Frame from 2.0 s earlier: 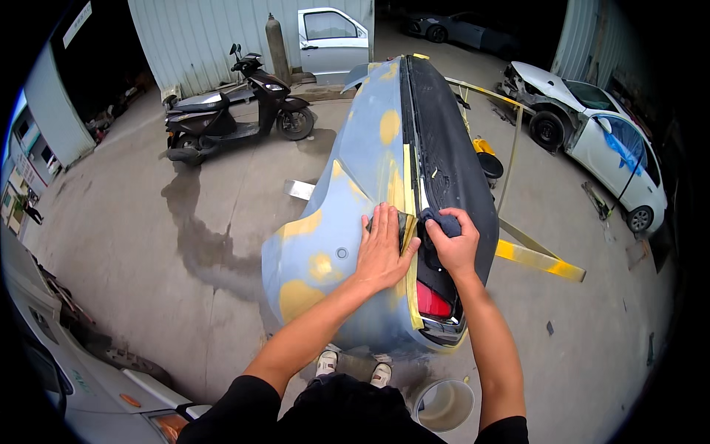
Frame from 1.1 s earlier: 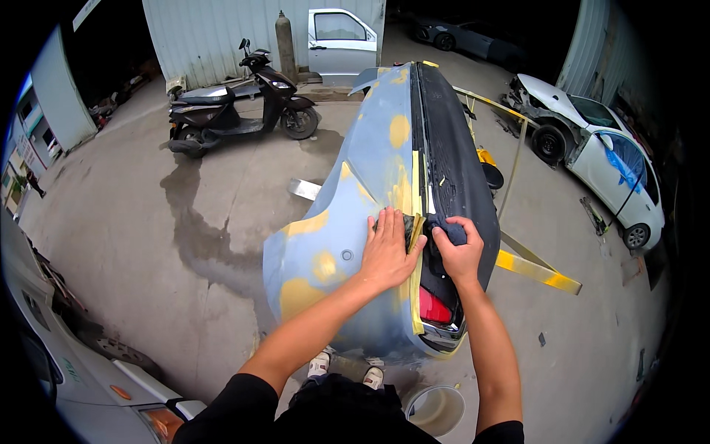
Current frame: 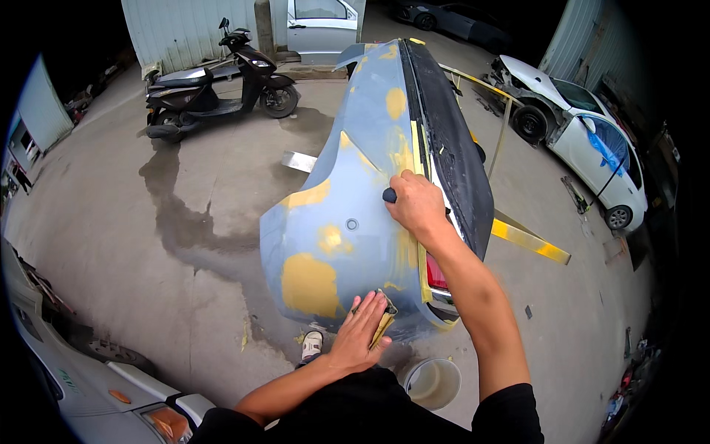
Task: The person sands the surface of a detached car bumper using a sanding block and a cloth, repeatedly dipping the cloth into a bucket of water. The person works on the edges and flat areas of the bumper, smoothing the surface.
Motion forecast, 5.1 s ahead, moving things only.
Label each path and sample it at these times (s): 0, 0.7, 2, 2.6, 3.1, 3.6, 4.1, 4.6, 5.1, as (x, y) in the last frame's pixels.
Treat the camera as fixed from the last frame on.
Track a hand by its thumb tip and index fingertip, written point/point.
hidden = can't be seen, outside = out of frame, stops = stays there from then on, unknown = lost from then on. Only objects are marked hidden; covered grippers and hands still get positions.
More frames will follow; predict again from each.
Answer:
dark blue cloth: (390, 195) (412, 342) (449, 398) (449, 400) (457, 381) (456, 353) (460, 358) stops
sanding block wrapped in sandpaper: (379, 316) (375, 338) (472, 388) (472, 390) (476, 368) hidden hidden hidden hidden
left hand: (393, 338)/(383, 297) (379, 353)/(380, 334) (423, 183)/(392, 153) (425, 173)/(392, 145) (429, 230)/(394, 192) (431, 264)/(399, 226) (428, 259)/(398, 222) (430, 225)/(395, 189) (429, 254)/(398, 213)
right hand: (391, 201)/(396, 191) (403, 344)/(416, 331) (473, 397)/(464, 384) (472, 397)/(465, 385) (477, 375)/(465, 364) (476, 358)/(462, 349) (478, 362)/(464, 354) stops

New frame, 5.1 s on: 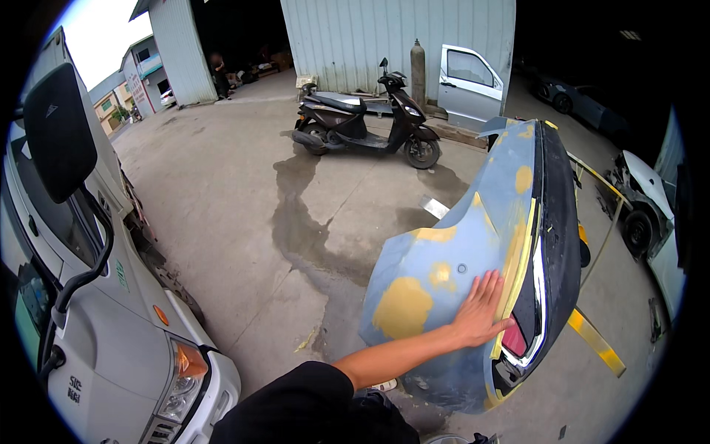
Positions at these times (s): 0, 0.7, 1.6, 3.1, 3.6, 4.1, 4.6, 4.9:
dark blue cloth: (481, 438) outside outside outside outside outside outside outside
left hand: (511, 320)/(499, 276) (491, 352)/(483, 305) (508, 296)/(496, 255) unknown
right hand: outside/(487, 435) outside outside outside outside outside outside outside

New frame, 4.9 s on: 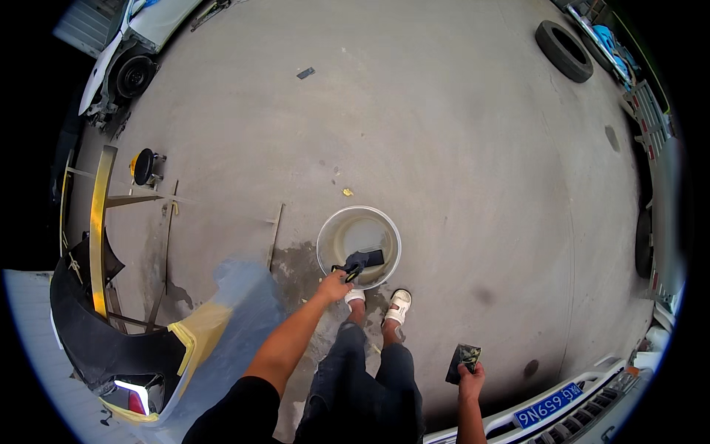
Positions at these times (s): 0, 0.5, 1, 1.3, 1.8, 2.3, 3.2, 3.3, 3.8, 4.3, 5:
dark blue cloth: (353, 266) (363, 253) (355, 266) (317, 337) (142, 422) (140, 410) (97, 389) (96, 388) (93, 388) (95, 390) (88, 387)
sanding block wrapped in sandpaper: (464, 362) (454, 370) (443, 378) (436, 384) (402, 399) outside outside outside (138, 412) (143, 422) (154, 426)
left hand: (353, 285)/(344, 272) (368, 248)/(361, 239) (354, 270)/(351, 264) (316, 347)/(316, 334) (148, 426)/(130, 415) (143, 408)/(135, 411) (104, 397)/(93, 383) (103, 396)/(92, 383) (101, 395)/(89, 383) (103, 398)/(90, 385) (97, 396)/(87, 386)
right hand: (460, 365)/(463, 361) (406, 409)/(411, 407) (436, 410)/(433, 406) (444, 372)/(436, 381) (401, 394)/(404, 383) outside outside (167, 441)/outside (136, 407)/(138, 413) (138, 413)/(142, 419) (153, 419)/(149, 423)

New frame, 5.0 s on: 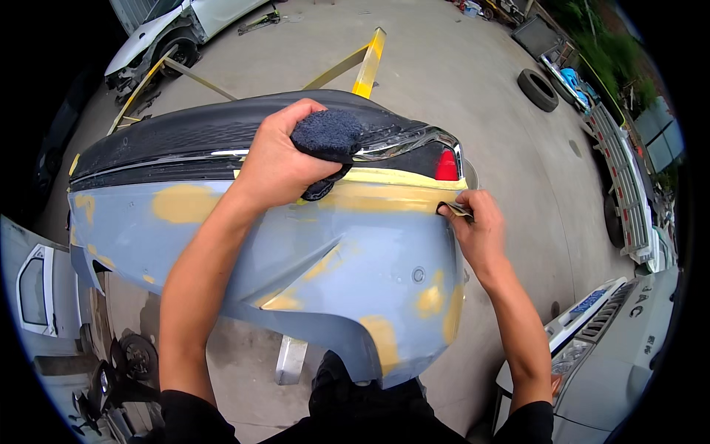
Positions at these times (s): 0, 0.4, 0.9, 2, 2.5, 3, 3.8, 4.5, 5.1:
dark blue cloth: (327, 140) (285, 152) (292, 149) (281, 154) (276, 154) (277, 155) (288, 154) (272, 140) (274, 133)
sanding block wrapped in sandpaper: (456, 210) (419, 226) (364, 221) (385, 222) (428, 221) (438, 220) (374, 218) (367, 207) (327, 207)
left hand: (342, 164)/(336, 131) (298, 173)/(291, 140) (305, 171)/(298, 139) (286, 173)/(284, 143) (285, 174)/(284, 143) (286, 174)/(285, 144) (299, 176)/(293, 145) (290, 160)/(284, 130) (292, 149)/(283, 124)
right hand: (440, 212)/(452, 202) (409, 245)/(396, 216) (350, 248)/(339, 212) (383, 246)/(372, 219) (424, 239)/(421, 211) (427, 240)/(427, 213) (365, 241)/(354, 212) (354, 234)/(331, 200) (323, 235)/(296, 204)

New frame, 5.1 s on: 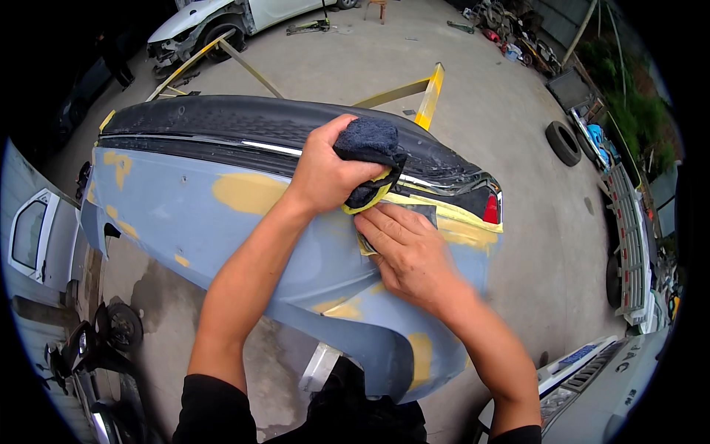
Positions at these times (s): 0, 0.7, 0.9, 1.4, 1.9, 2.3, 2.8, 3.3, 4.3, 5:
dark blue cloth: (367, 148) (376, 156) (367, 158) (367, 160) (369, 162) (396, 202) (470, 197) (468, 198) (439, 196) (436, 197)
sanding block wrapped in sandpaper: (396, 228) (392, 232) (446, 242) (485, 225) (432, 235) (443, 239) (467, 239) (491, 252) (500, 247) (487, 248)
left hand: (383, 168)/(376, 141) (386, 174)/(380, 147) (383, 179)/(374, 149) (383, 180)/(376, 152) (382, 182)/(375, 154) (389, 209)/(405, 181) (457, 199)/(479, 187) (464, 207)/(472, 191) (434, 212)/(448, 191) (432, 210)/(446, 189)
right hand: (385, 253)/(369, 219) (372, 257)/(364, 219) (426, 258)/(431, 222) (483, 238)/(486, 216) (415, 250)/(415, 221) (425, 255)/(425, 227) (442, 259)/(447, 228) (470, 259)/(478, 235) (488, 257)/(494, 237) (482, 259)/(485, 237)

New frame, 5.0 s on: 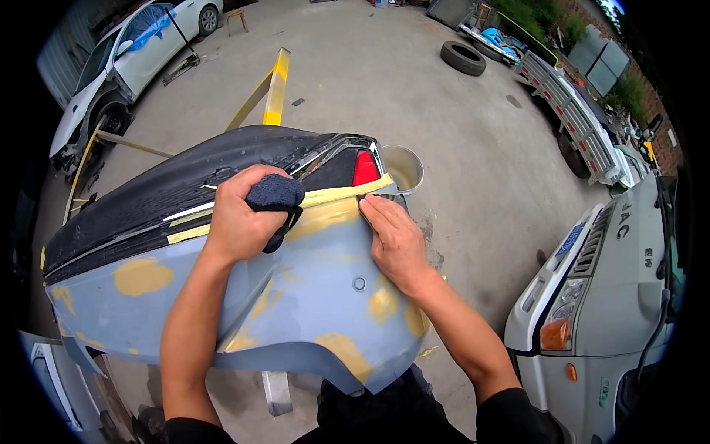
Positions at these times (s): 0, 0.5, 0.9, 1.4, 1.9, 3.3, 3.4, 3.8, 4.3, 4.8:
dark blue cloth: (276, 196) (281, 194) (286, 191) (281, 183) (176, 226) (170, 237) stops
sanding block wrapped in sandpaper: (384, 209) (388, 209) (368, 213) (335, 229) (297, 233) (242, 247) (276, 234) (280, 232) (285, 233) (277, 230)
left hand: (278, 211)/(285, 183) (284, 205)/(290, 183) (287, 198)/(289, 184) (278, 196)/(281, 177) (183, 235)/(178, 211) (176, 239)/(162, 222) (175, 244)/(162, 223) (175, 239)/(160, 223) (174, 243)/(160, 220) (176, 238)/(163, 223)
right hand: (384, 222)/(375, 199) (367, 226)/(359, 201) (350, 233)/(340, 206) (321, 246)/(308, 219) (300, 250)/(272, 225) (246, 270)/(216, 247) (275, 260)/(243, 235) (281, 251)/(253, 233) (276, 231)/(272, 196) (276, 255)/(249, 235)

